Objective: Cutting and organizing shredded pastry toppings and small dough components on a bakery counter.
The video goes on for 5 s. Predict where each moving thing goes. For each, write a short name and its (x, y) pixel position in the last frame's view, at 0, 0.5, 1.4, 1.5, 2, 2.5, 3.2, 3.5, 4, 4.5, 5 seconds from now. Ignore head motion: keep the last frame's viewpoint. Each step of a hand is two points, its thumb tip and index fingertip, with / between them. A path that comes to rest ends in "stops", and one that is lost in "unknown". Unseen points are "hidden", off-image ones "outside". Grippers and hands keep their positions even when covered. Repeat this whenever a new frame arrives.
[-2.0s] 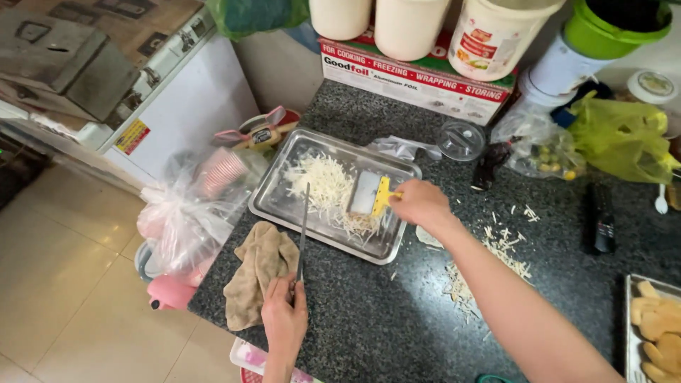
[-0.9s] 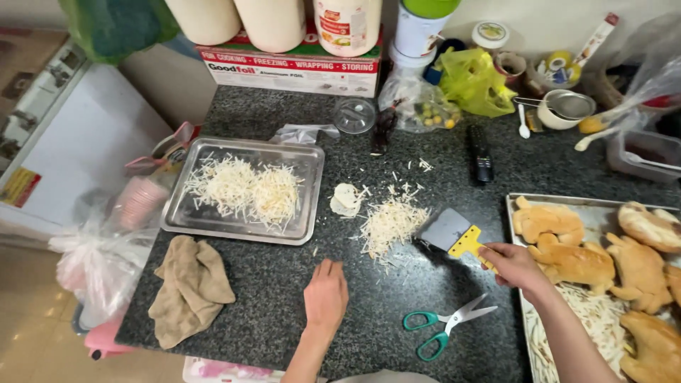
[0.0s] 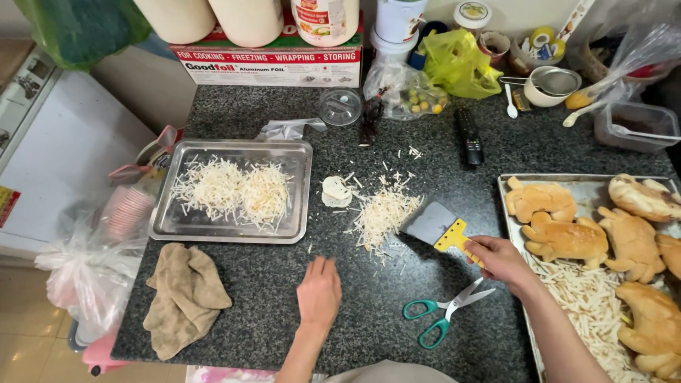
metal scraper with yellow handle: (446, 232) (448, 232) (444, 135) (428, 130) (395, 185) (364, 141) (370, 158) (363, 173) (464, 197) (467, 208) (416, 228)
long serrated knife with dark handle: (327, 247) (321, 238) (334, 229) (332, 230) (330, 231) (325, 225) (324, 229) (324, 234) (334, 245) (336, 246) (359, 252)
left hand: (332, 274)/(333, 261) (319, 263)/(319, 255) (333, 256)/(331, 247) (334, 257)/(332, 247) (330, 258)/(328, 247) (326, 260)/(322, 249) (326, 262)/(323, 250) (325, 264)/(324, 251) (331, 274)/(330, 263) (330, 274)/(330, 263) (357, 279)/(357, 264)
right hand: (468, 246)/(465, 246) (470, 247)/(467, 247) (474, 144)/(469, 146) (452, 134)/(453, 138) (426, 189)/(419, 184) (385, 151)/(384, 149) (392, 162)/(392, 160) (379, 175)/(385, 171) (488, 202)/(481, 194) (495, 200)/(490, 200) (437, 229)/(431, 226)

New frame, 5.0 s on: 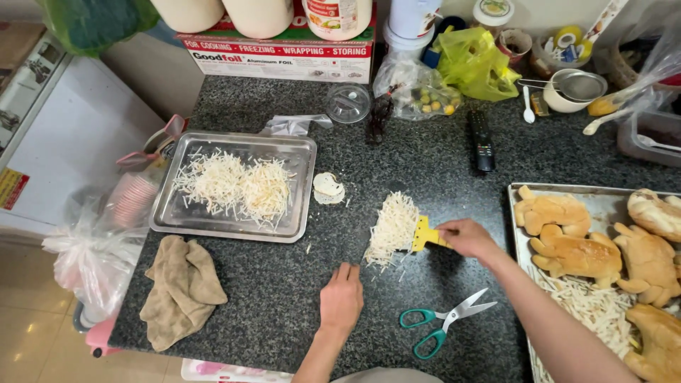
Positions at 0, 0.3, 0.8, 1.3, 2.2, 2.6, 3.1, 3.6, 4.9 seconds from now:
metal scraper with yellow handle: (420, 233) (426, 238) (429, 240) (353, 203) (367, 181) (454, 225) (483, 243) (488, 236) (454, 226)
long serrated knife with dark handle: (360, 255) (346, 257) (331, 260) (236, 259) (257, 272) (295, 286) (338, 284) (342, 242) (334, 265)
pile of shredded white dough strips: (393, 226) (396, 226) (398, 227) (330, 195) (252, 188) stops
left hand: (356, 283)/(357, 268) (340, 284)/(341, 269) (320, 297)/(321, 285) (238, 302)/(235, 291) (261, 306)/(259, 290) (296, 319)/(294, 304) (338, 317)/(339, 304) (338, 269)/(338, 253) (329, 296)/(331, 282)
right hand: (443, 236)/(436, 231) (451, 244)/(444, 240) (455, 247)/(449, 243) (376, 203)/(371, 202) (397, 180)/(396, 177) (488, 234)/(485, 231) (520, 253)/(515, 250) (524, 246)/(518, 243) (484, 214)/(474, 213)

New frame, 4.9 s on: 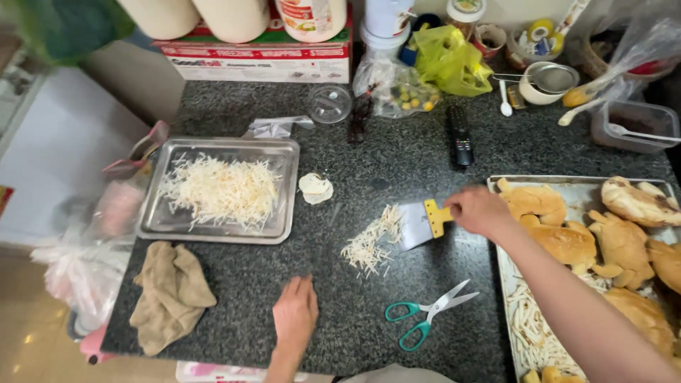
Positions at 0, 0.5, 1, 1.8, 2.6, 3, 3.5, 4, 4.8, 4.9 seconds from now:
metal scraper with yellow handle: (429, 220) (457, 224) (449, 231) (394, 202) (398, 229) (399, 236) (361, 215) (268, 177) (403, 186) (386, 192)
long serrated knife with dark handle: (314, 262) (340, 307) (345, 259) (332, 279) (360, 266) (336, 274) (259, 278) (189, 266) (302, 274) (307, 270)
left hand: (309, 292)/(311, 278) (327, 341)/(335, 327) (332, 281)/(336, 274) (334, 312)/(332, 301) (359, 299)/(358, 287) (334, 300)/(332, 287) (262, 312)/(259, 301) (198, 313)/(192, 304) (296, 311)/(295, 297) (300, 312)/(298, 300)
right hand: (456, 207)/(448, 206) (493, 221)/(485, 218) (479, 229)/(473, 228) (408, 177)/(403, 183) (426, 224)/(417, 221) (426, 236)/(416, 233) (387, 214)/(381, 212) (291, 165)/(289, 167) (415, 162)/(421, 164) (400, 174)/(394, 168)

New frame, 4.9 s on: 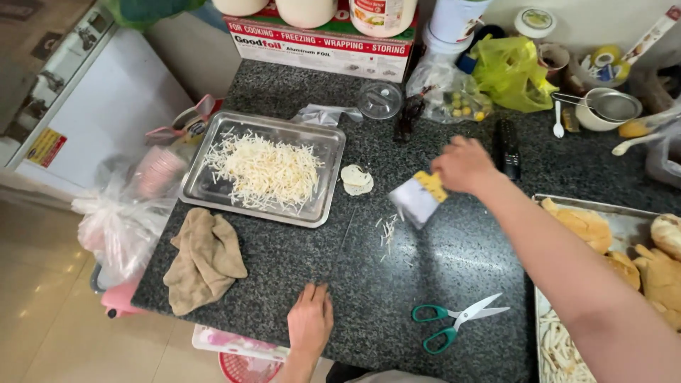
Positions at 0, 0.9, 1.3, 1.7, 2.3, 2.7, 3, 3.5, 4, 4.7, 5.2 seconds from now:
metal scraper with yellow handle: (425, 193) (428, 263) (437, 274) (400, 280) (415, 252) (417, 250) (421, 251) (418, 252) (422, 255) (418, 253) (365, 211)
long serrated knife with dark handle: (337, 259) (348, 250) (357, 244) (358, 238) (368, 247) (373, 249) (376, 249) (365, 249) (370, 255) (375, 249) (299, 230)
left hand: (326, 299)/(326, 287) (330, 284)/(332, 272) (336, 269)/(340, 262) (336, 267)/(340, 257) (348, 269)/(355, 261) (354, 273)/(358, 263) (354, 274)/(358, 263) (346, 278)/(349, 269) (351, 281)/(356, 270) (351, 284)/(358, 269) (295, 258)/(294, 243)
right hand: (442, 177)/(436, 171) (456, 272)/(452, 272) (468, 283)/(462, 289) (404, 302)/(408, 307) (437, 268)/(434, 272) (441, 267)/(437, 275) (445, 267)/(441, 271) (444, 265)/(439, 265) (449, 269)/(443, 272) (443, 266)/(438, 264) (393, 222)/(388, 220)

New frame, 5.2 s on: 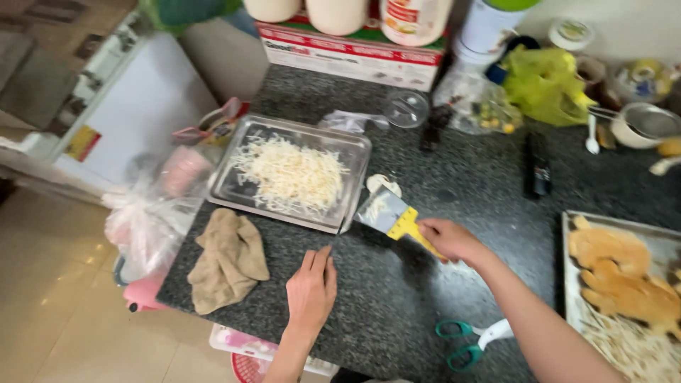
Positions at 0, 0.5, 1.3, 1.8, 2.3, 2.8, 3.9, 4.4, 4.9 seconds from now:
metal scraper with yellow handle: (397, 219) (350, 185) (370, 190) (479, 220) (521, 221) (514, 218) stops
long serrated knife with dark handle: (336, 235) (302, 212) (321, 226) (364, 260) (353, 259) (338, 250) (332, 259) stops
scissors with teal handles: (478, 338) (478, 338) (478, 338) (478, 338) (478, 338) (478, 338) (478, 338) (438, 304) (382, 262)
round white dough slices: (380, 184) (380, 184) (380, 184) (380, 184) (380, 184) (380, 184) (493, 187) (529, 244) (466, 227)
left hand: (329, 263)/(329, 248) (298, 236)/(299, 221) (315, 266)/(313, 251) (358, 299)/(357, 282) (332, 291)/(340, 272) (317, 279)/(323, 255) (464, 311)/(457, 306) (417, 311)/(433, 296) (373, 285)/(378, 268)
right hand: (424, 232)/(418, 230) (371, 183)/(372, 195) (397, 191)/(395, 197) (488, 250)/(502, 236) (531, 250)/(550, 239) (417, 203)/(424, 179) (490, 182)/(489, 181) (535, 238)/(537, 232) (475, 227)/(472, 222)

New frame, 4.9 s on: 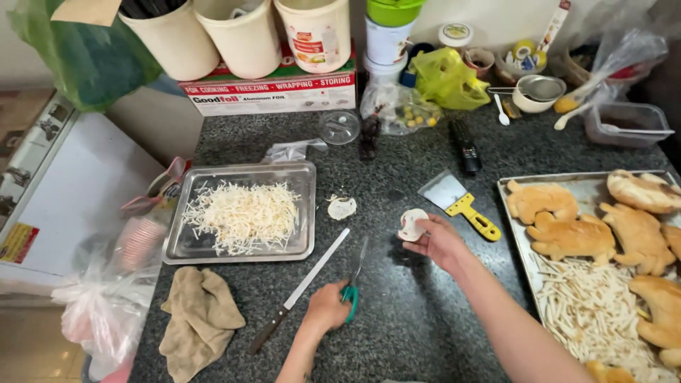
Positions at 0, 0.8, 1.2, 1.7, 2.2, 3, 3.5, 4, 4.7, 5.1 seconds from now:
scissors with teal handles: (353, 280) (376, 261) (377, 258) (374, 265) stops
round white dough slices: (413, 224) (394, 230) (392, 237) (398, 234) (392, 243) (387, 244) (387, 246) (399, 226) (399, 233) (406, 231)
left hand: (345, 303)/(348, 286) (379, 281)/(374, 264) (383, 275)/(379, 267) (383, 282)/(373, 269) (385, 282)/(380, 274) (383, 283)/(374, 269) (382, 285)/(378, 273) (379, 289)/(369, 275) (381, 284)/(375, 272) (382, 286)/(376, 273)
right hand: (420, 222)/(417, 218) (391, 224)/(389, 224) (386, 227)/(390, 229) (393, 227)/(396, 229) (387, 233)/(388, 238) (382, 239)/(384, 240) (383, 241)/(385, 242) (391, 234)/(398, 225) (388, 236)/(396, 232) (401, 232)/(407, 223)

